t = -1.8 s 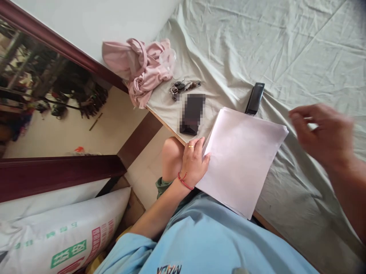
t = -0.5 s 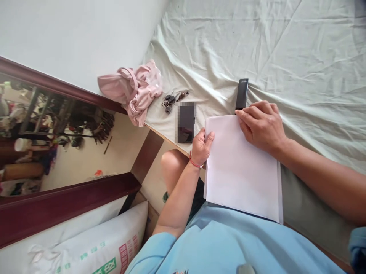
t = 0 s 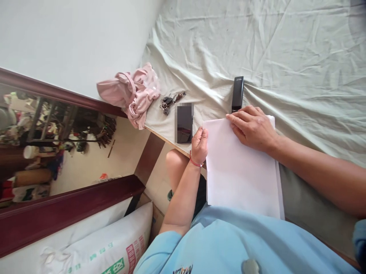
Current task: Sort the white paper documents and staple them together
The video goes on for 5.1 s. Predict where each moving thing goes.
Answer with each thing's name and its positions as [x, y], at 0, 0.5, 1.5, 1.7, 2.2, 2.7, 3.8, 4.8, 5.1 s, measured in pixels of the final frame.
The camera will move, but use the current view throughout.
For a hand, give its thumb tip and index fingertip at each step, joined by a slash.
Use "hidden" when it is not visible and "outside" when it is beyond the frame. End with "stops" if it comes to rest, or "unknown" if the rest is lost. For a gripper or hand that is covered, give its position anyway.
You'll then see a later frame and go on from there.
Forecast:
stack of white paper documents: [242, 164] [242, 164] [240, 160] [239, 157] [232, 161] [219, 142] [239, 156] [261, 168] [262, 167]
right hand: [233, 123]/[227, 117] [230, 128]/[223, 120] [239, 113]/[240, 117] [242, 110]/[242, 115] [244, 108]/[246, 113] [237, 125]/[232, 123] [250, 105]/[246, 87] [233, 128]/[233, 131] [232, 127]/[226, 126]

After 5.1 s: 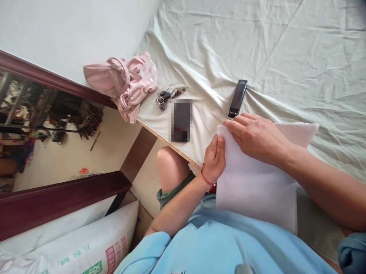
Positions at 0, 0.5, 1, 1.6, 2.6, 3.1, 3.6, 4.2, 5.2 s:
stack of white paper documents: [259, 172] [256, 171] [254, 162] [254, 162] [230, 165] [229, 162] [236, 142] [236, 157] [252, 150]
left hand: [225, 136]/[229, 142] [223, 130]/[225, 141] [223, 126]/[223, 134] [223, 125]/[224, 134] [199, 136]/[199, 142] [198, 134]/[197, 141] [205, 153]/[208, 154] [199, 159]/[203, 159] [195, 166]/[196, 161]
right hand: [232, 130]/[225, 127] [242, 121]/[245, 129] [249, 109]/[250, 116] [250, 110]/[230, 104] [267, 105]/[261, 110] [253, 129]/[256, 126] [267, 113]/[276, 112] [256, 128]/[257, 124] [290, 98]/[292, 95]

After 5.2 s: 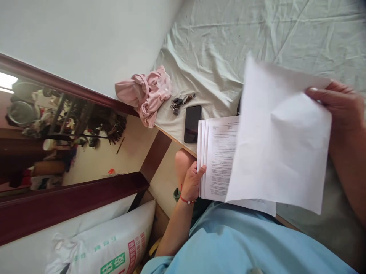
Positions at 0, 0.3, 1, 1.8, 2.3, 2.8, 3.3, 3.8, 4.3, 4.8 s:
stack of white paper documents: [263, 148] [248, 159] [248, 161] [251, 158] [255, 158] [258, 154] [266, 154] [256, 158] [258, 165] [260, 167]
left hand: [207, 165]/[207, 161] [219, 171]/[213, 161] [214, 163]/[211, 158] [209, 162]/[201, 152] [212, 165]/[211, 160] [218, 166]/[213, 157] [221, 168]/[213, 154] [210, 171]/[202, 161] [208, 167]/[208, 162] [212, 166]/[208, 159]
right hand: [303, 94]/[305, 91] [272, 117]/[275, 114] [270, 118]/[270, 116] [274, 114]/[273, 110] [277, 110]/[279, 107] [286, 105]/[293, 101] [294, 106]/[303, 95] [287, 104]/[289, 108] [268, 118]/[264, 111] [269, 120]/[264, 119]

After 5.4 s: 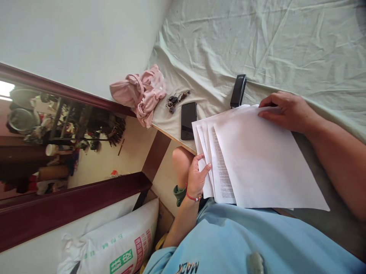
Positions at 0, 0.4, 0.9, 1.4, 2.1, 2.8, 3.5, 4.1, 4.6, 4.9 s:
stack of white paper documents: [256, 158] [257, 154] [254, 156] [258, 160] [259, 161] [255, 154] [253, 152] [252, 151] [253, 156] [257, 155]
left hand: [211, 162]/[205, 155] [206, 159]/[203, 162] [203, 159]/[203, 165] [210, 163]/[206, 167] [217, 168]/[215, 169] [206, 157]/[200, 153] [204, 155]/[204, 151] [213, 157]/[212, 153] [215, 159]/[208, 163] [210, 157]/[203, 162]
right hand: [261, 113]/[260, 108] [269, 106]/[265, 102] [266, 109]/[264, 106] [263, 112]/[262, 110] [260, 115]/[258, 109] [267, 108]/[263, 104] [267, 105]/[265, 102] [270, 104]/[269, 101] [266, 110]/[264, 106] [273, 108]/[272, 104]

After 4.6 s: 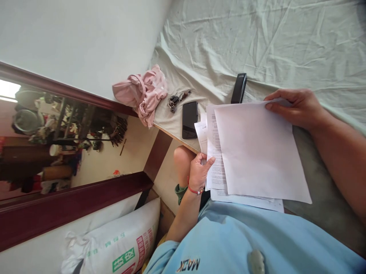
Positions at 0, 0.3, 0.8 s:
left hand: [216, 157]/[209, 161] [211, 155]/[204, 160] [205, 153]/[200, 150]
right hand: [266, 108]/[264, 104] [273, 106]/[272, 102] [270, 109]/[268, 107]

